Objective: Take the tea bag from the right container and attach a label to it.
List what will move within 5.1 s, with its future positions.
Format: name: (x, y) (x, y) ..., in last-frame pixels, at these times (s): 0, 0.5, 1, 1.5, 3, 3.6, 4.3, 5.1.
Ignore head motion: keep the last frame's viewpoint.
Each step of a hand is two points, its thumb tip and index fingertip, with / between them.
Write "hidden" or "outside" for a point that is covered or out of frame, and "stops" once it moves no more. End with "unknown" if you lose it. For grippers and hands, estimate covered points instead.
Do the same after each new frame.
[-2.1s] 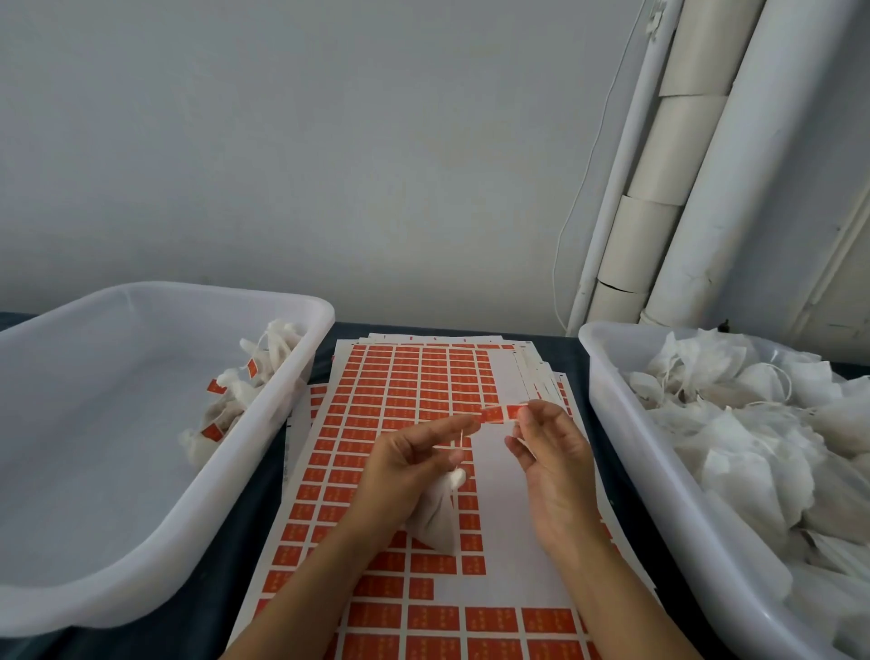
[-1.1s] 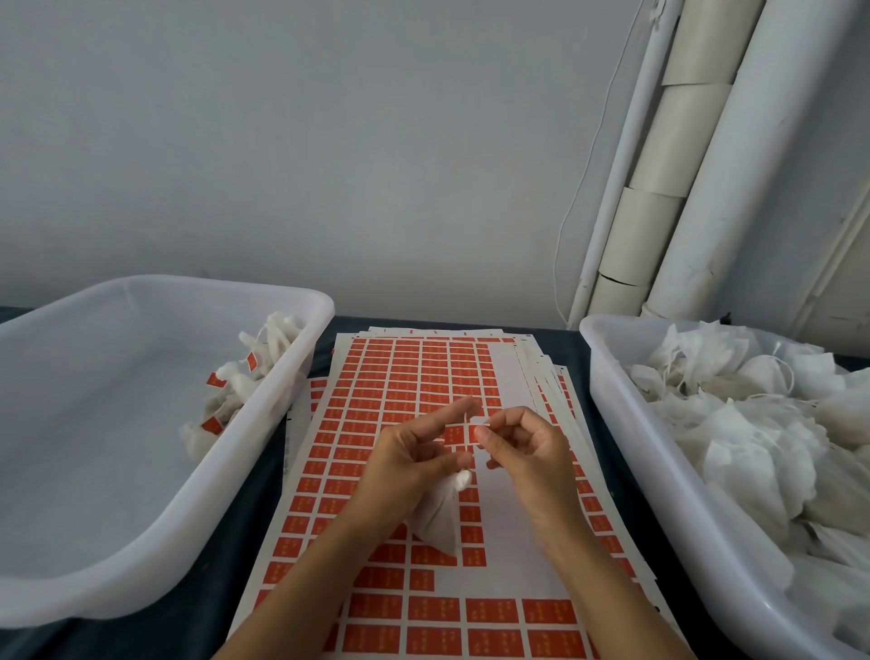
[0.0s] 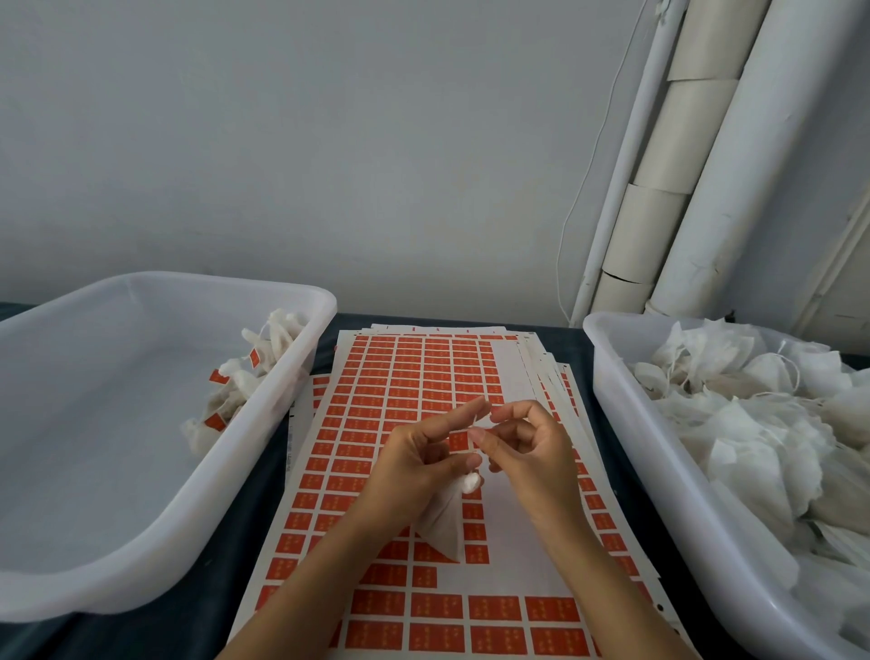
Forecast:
white tea bag: (443, 520) (442, 518) (443, 518) (444, 521) (442, 506) (435, 504) (420, 509) (425, 516)
left hand: (478, 454)/(487, 399) (477, 445)/(483, 396) (471, 442)/(482, 397) (473, 443)/(488, 399) (484, 436)/(485, 445) (478, 438)/(480, 446) (468, 442)/(475, 459) (474, 450)/(483, 467)
right hand: (470, 424)/(490, 413) (484, 418)/(501, 426) (471, 420)/(485, 408) (471, 424)/(473, 421) (479, 425)/(480, 434) (474, 433)/(474, 422) (473, 445)/(476, 442) (474, 432)/(477, 443)

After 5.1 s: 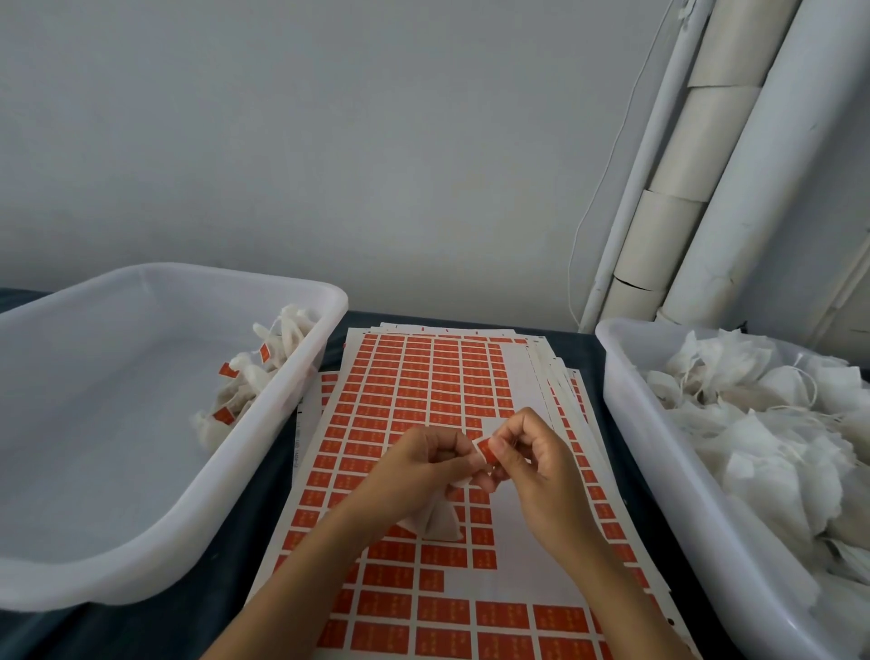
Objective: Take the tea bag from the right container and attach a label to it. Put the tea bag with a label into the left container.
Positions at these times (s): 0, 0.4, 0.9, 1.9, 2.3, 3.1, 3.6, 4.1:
white tea bag: (434, 518) (435, 516) (438, 517) (440, 502) (440, 501) (400, 373) (253, 320) hidden
left hand: (485, 454)/(494, 472) (475, 447)/(482, 461) (482, 450)/(487, 465) (478, 450)/(488, 457) (467, 434)/(478, 448) (392, 380)/(388, 370) (253, 350)/(248, 350) (286, 348)/(256, 334)
right hand: (485, 435)/(488, 447) (484, 437)/(486, 448) (484, 438)/(489, 446) (478, 435)/(476, 460) (479, 435)/(470, 453) (475, 443)/(470, 446) (472, 452)/(464, 458) (477, 447)/(469, 454)

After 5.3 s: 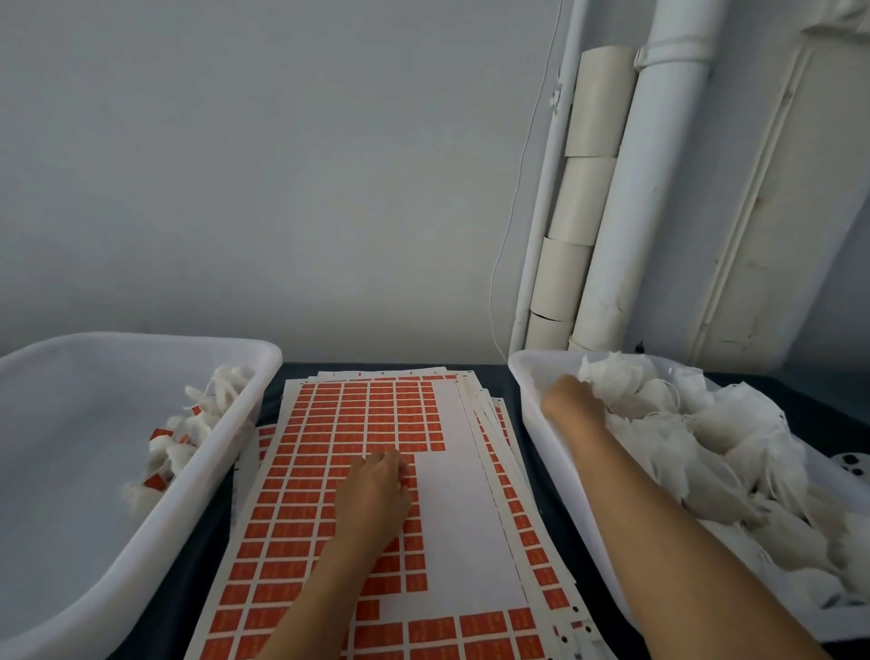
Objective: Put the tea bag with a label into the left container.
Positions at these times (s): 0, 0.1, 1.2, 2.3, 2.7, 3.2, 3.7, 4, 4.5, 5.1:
white tea bag: hidden hidden (471, 390) (397, 492) (398, 500) (388, 509) (386, 513) (400, 515) (408, 487) (404, 500)
left hand: (407, 471)/(409, 452) (409, 469)/(409, 451) (425, 450)/(420, 434) (392, 453)/(395, 464) (417, 470)/(412, 465) (414, 474)/(422, 472) (403, 467)/(406, 474) (419, 462)/(423, 482) (398, 457)/(418, 444) (408, 471)/(412, 459)
right hand: (553, 398)/(564, 391) (557, 403)/(561, 412) (468, 361)/(474, 363) (430, 459)/(427, 467) (415, 466)/(412, 470) (412, 479)/(414, 470) (428, 472)/(438, 469) (437, 462)/(444, 468) (416, 473)/(425, 475) (414, 479)/(414, 480)

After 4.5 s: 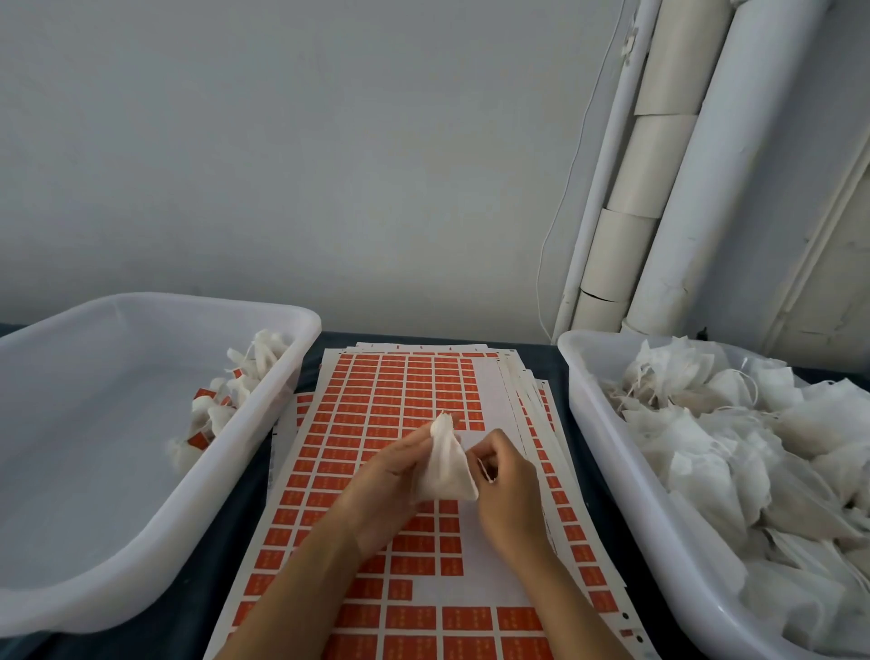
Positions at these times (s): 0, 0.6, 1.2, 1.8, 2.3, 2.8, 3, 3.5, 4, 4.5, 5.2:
white tea bag: (446, 467) (442, 480) (441, 486) (447, 496) (449, 500) (446, 500) (442, 501) (444, 502) (440, 488) (429, 486) (437, 469)
left hand: (437, 435)/(459, 423) (447, 450)/(451, 438) (439, 459)/(428, 451) (463, 472)/(462, 443) (460, 465)/(459, 436) (440, 459)/(448, 446) (432, 460)/(437, 450) (438, 461)/(451, 465) (465, 463)/(456, 453) (447, 448)/(445, 460) (445, 460)/(459, 479)
right hand: (455, 453)/(465, 456) (453, 459)/(453, 460) (441, 468)/(438, 459) (441, 466)/(446, 462) (465, 446)/(450, 442) (447, 459)/(445, 455) (445, 469)/(440, 456) (445, 463)/(454, 466) (458, 450)/(465, 450) (472, 446)/(480, 452) (440, 478)/(438, 456)

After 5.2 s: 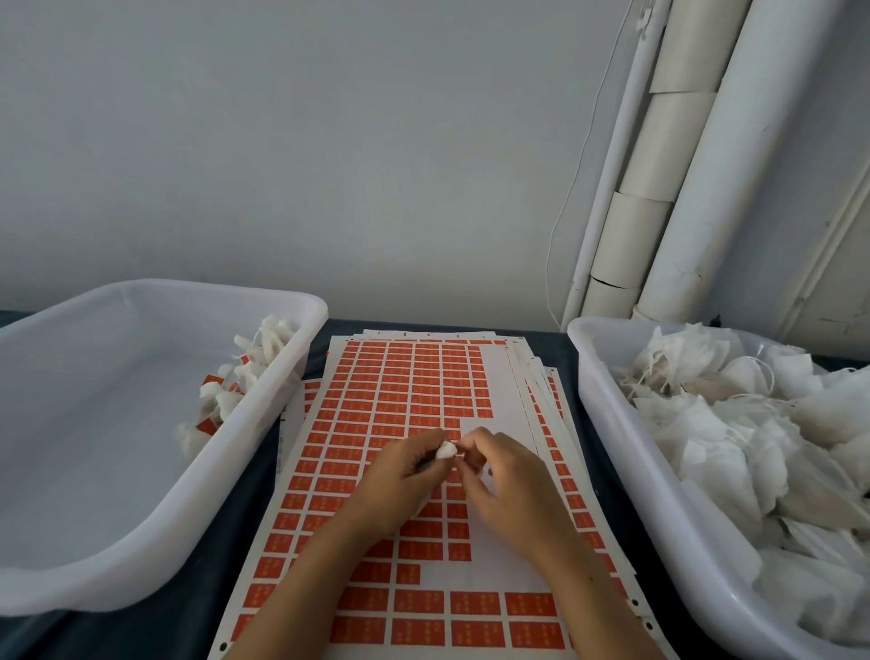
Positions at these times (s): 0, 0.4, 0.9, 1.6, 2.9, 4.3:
white tea bag: (444, 456) (446, 457) (452, 475) (409, 468) (387, 481) (384, 484)
left hand: (453, 446)/(467, 465) (453, 448)/(456, 466) (463, 456)/(466, 487) (423, 455)/(424, 482) (393, 445)/(399, 473) (393, 445)/(399, 473)
right hand: (447, 464)/(446, 442) (445, 472)/(443, 456) (456, 463)/(466, 471) (445, 539)/(434, 516) (456, 599)/(449, 560) (460, 582)/(451, 546)

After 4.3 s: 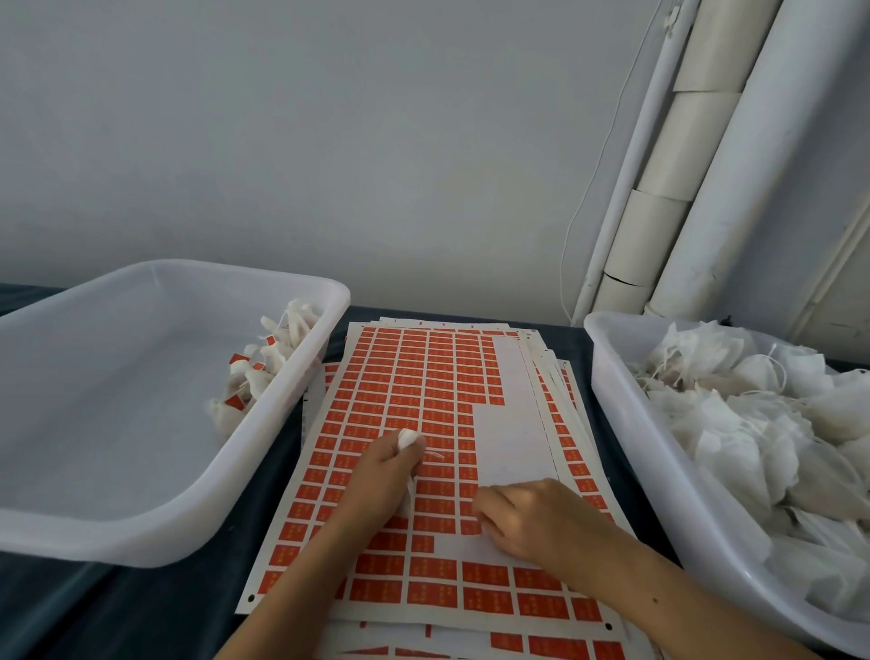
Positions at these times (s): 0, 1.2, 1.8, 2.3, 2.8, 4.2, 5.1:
white tea bag: (408, 463) (411, 480) (413, 479) (419, 483) (433, 501) (472, 489) (472, 491)
orange sticker label: hidden (464, 451) (461, 430) (482, 373) (501, 369) (479, 414) (477, 426)
left hand: (416, 427)/(422, 453) (430, 421)/(452, 456) (445, 426)/(453, 446) (446, 427)/(460, 448) (466, 432)/(469, 420) (475, 439)/(475, 411) (480, 438)/(485, 401)
right hand: (479, 557)/(470, 523) (472, 449)/(471, 443) (460, 421)/(461, 430) (447, 413)/(483, 376) (471, 412)/(505, 377) (487, 415)/(482, 414) (475, 424)/(475, 430)

